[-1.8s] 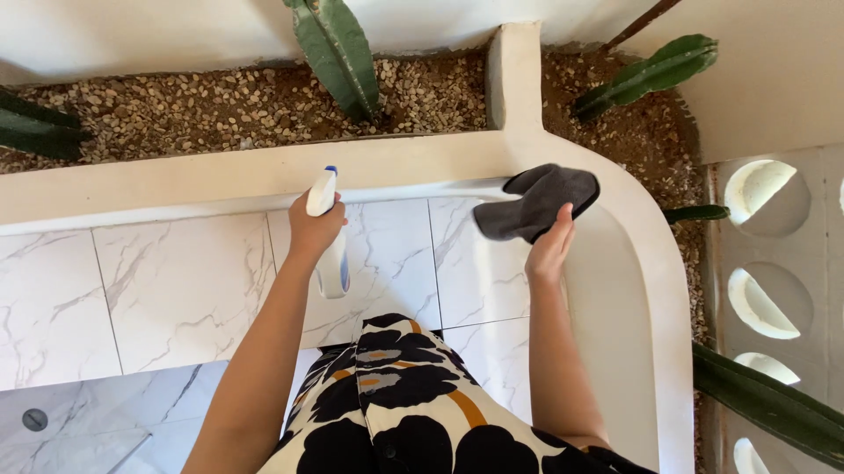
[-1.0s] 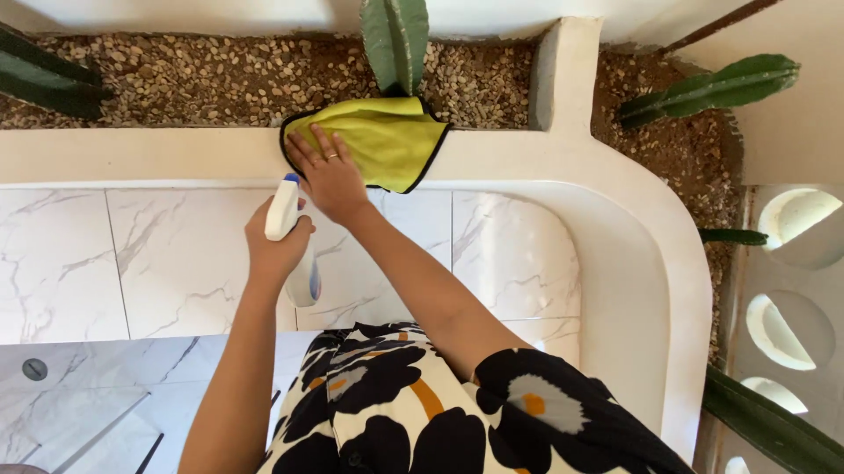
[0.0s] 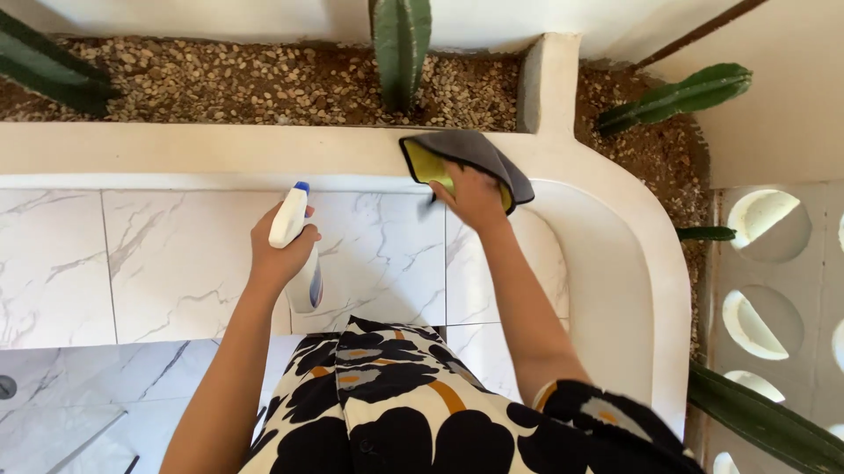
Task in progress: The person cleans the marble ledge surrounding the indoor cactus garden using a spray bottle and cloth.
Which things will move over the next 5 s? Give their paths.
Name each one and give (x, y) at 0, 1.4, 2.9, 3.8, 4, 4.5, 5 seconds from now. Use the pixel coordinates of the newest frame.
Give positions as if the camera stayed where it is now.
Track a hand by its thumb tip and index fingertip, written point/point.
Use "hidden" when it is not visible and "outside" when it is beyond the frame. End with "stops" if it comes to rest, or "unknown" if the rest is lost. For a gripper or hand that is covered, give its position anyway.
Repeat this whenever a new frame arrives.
white spray bottle with blue nozzle: (299, 250) (253, 286) (272, 325) (216, 362) (213, 361) (240, 325) (278, 280)
yellow and grey cleaning cloth: (468, 167) (397, 227) (404, 323) (457, 164) (364, 166) (481, 206) (532, 234)
left hand: (311, 228)/(310, 213) (268, 266)/(265, 247) (291, 311)/(290, 290) (231, 341)/(219, 324) (229, 340)/(217, 323) (254, 306)/(250, 286) (296, 266)/(291, 246)
right hand: (432, 186)/(445, 161) (436, 218)/(423, 222) (492, 294)/(448, 253) (405, 139)/(412, 120) (323, 151)/(316, 118) (448, 190)/(454, 157) (514, 195)/(533, 176)

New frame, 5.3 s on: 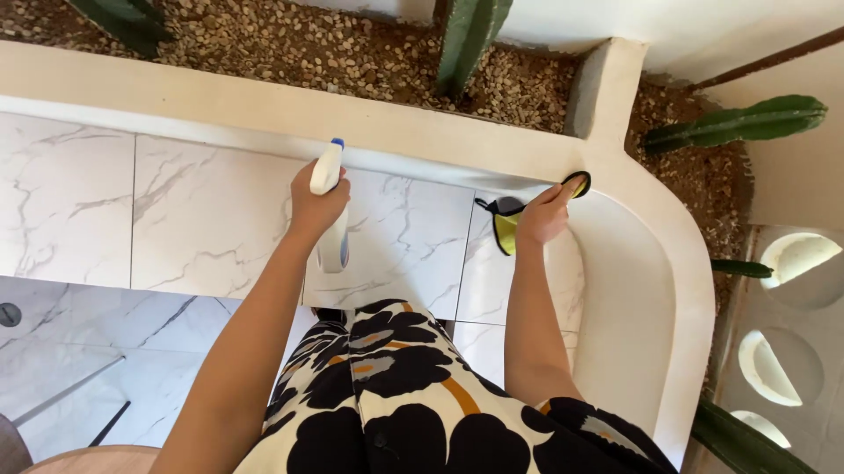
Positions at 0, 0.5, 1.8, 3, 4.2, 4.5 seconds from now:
white spray bottle with blue nozzle: (331, 211) (288, 213) (97, 247) (162, 209) (205, 176) (141, 192)
yellow and grey cleaning cloth: (521, 221) (412, 199) (451, 174) (383, 195) (377, 202) (279, 162)
left hand: (343, 181)/(342, 176) (296, 184)/(294, 172) (112, 234)/(115, 216) (182, 197)/(185, 179) (223, 145)/(224, 136) (161, 169)/(164, 155)
right hand: (557, 184)/(582, 173) (393, 169)/(411, 142) (411, 126)/(427, 117) (397, 175)/(410, 150) (388, 158)/(403, 138) (283, 103)/(292, 126)

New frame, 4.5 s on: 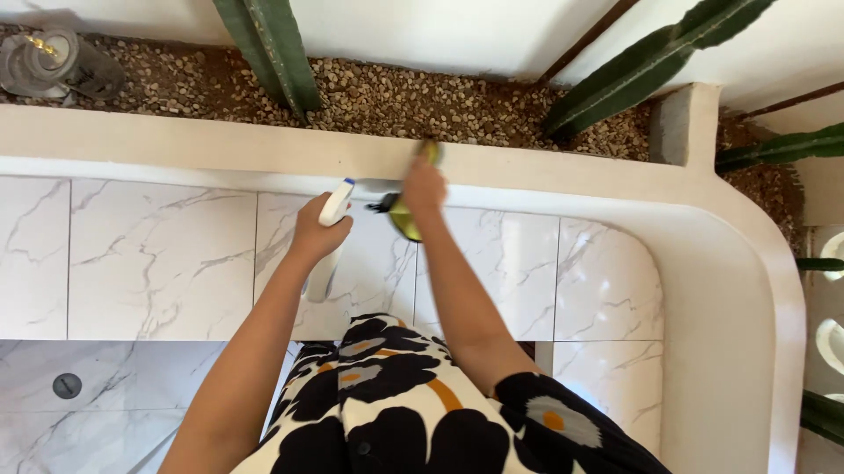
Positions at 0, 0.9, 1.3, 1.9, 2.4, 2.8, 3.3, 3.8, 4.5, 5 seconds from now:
white spray bottle with blue nozzle: (328, 241) (293, 280) (302, 286) (294, 297) (223, 315) (152, 313) (165, 303) (244, 267) (248, 236) (177, 255)
yellow and grey cleaning cloth: (409, 204) (360, 192) (536, 197) (462, 217) (279, 217) (407, 212) (373, 210) (376, 204) (395, 218) (354, 194)
left hand: (347, 219)/(346, 206) (309, 262)/(309, 245) (318, 271)/(317, 254) (311, 283)/(309, 262) (238, 298)/(237, 278) (169, 297)/(174, 278) (183, 288)/(187, 269) (266, 250)/(267, 233) (263, 211)/(261, 202) (194, 233)/(198, 217)
right hand: (419, 152)/(417, 171) (375, 148)/(381, 132) (533, 163)/(540, 171) (473, 201)/(488, 169) (298, 194)/(289, 151) (415, 171)/(428, 154) (385, 172)/(401, 146) (403, 186)/(413, 143) (416, 171)/(415, 179) (366, 167)/(376, 157)

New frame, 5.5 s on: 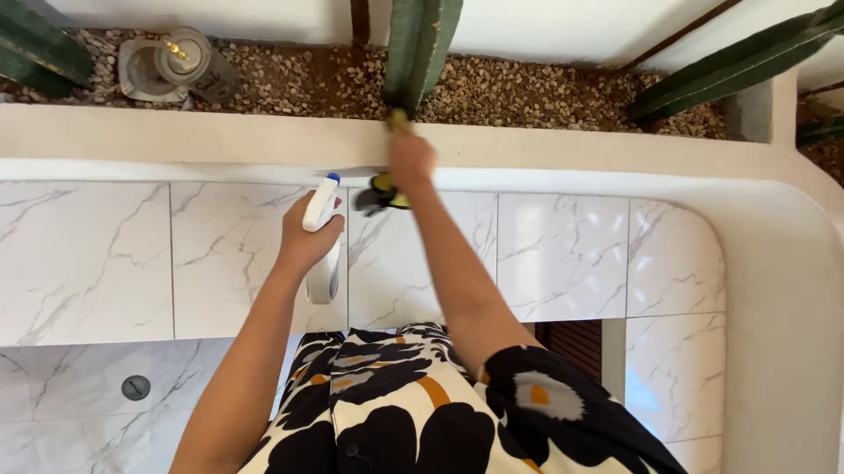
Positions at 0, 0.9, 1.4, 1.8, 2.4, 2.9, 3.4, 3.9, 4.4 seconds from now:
white spray bottle with blue nozzle: (323, 240) (347, 226) (368, 225) (379, 223) (389, 229) (377, 243) (366, 242) (342, 268) (328, 276)
yellow and grey cleaning cloth: (385, 182) (518, 197) (475, 218) (595, 209) (545, 207) (562, 182) (545, 187) (397, 179) (436, 204)
left hand: (337, 219)/(336, 204) (362, 207)/(363, 194) (383, 211)/(387, 196) (396, 213)/(399, 199) (405, 219)/(409, 205) (393, 232)/(395, 218) (382, 230)/(385, 214) (357, 257)/(357, 238) (349, 260)/(350, 241)
right hand: (398, 143)/(403, 134) (511, 192)/(524, 157) (505, 200)/(506, 172) (604, 193)/(619, 175) (564, 196)/(563, 170) (546, 147)/(550, 139) (537, 155)/(541, 149) (379, 146)/(380, 131) (396, 177)/(398, 141)

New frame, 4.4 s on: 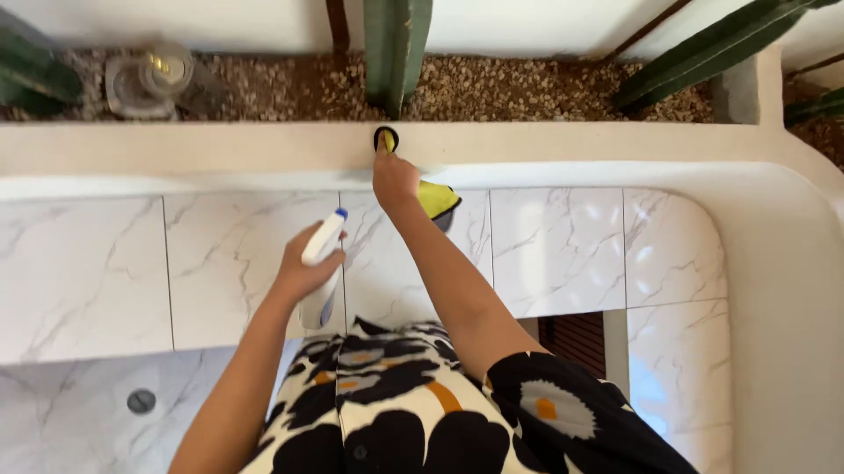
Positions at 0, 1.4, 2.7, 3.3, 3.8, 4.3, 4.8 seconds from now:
white spray bottle with blue nozzle: (320, 269) (299, 253) (297, 272) (244, 310) (214, 332) (238, 342) (248, 302)
yellow and grey cleaning cloth: (427, 195) (353, 228) (343, 178) (298, 177) (405, 239) (394, 263) (361, 180)
left hand: (340, 252)/(341, 233) (316, 233)/(310, 215) (307, 264)/(295, 254) (258, 297)/(251, 286) (229, 321)/(224, 304) (245, 328)/(236, 317) (254, 290)/(240, 283)
right hand: (386, 171)/(386, 134) (360, 182)/(353, 180) (331, 137)/(335, 134) (299, 134)/(305, 136) (430, 196)/(423, 200) (365, 260)/(362, 242) (323, 185)/(315, 173)

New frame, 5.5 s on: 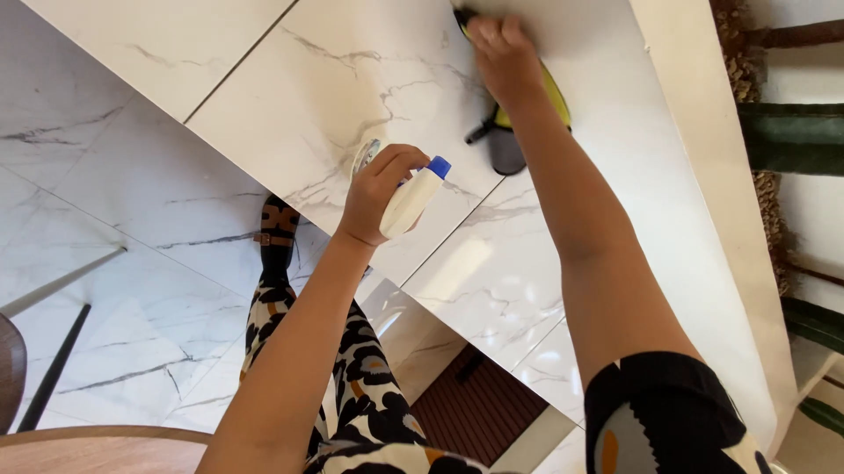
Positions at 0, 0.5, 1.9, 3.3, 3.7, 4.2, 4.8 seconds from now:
white spray bottle with blue nozzle: (400, 191) (393, 186) (398, 189) (385, 179) (300, 135) (287, 64) (334, 13)
yellow and grey cleaning cloth: (521, 109) (519, 116) (504, 128) (452, 55) (439, 52) (427, 42) (414, 79)
left hand: (423, 184)/(425, 166) (423, 178)/(421, 164) (426, 183)/(424, 165) (420, 177)/(420, 159) (337, 126)/(331, 105) (323, 55)/(316, 26) outside
right hand: (491, 54)/(489, 34) (487, 70)/(494, 57) (499, 73)/(497, 31) outside outside outside outside

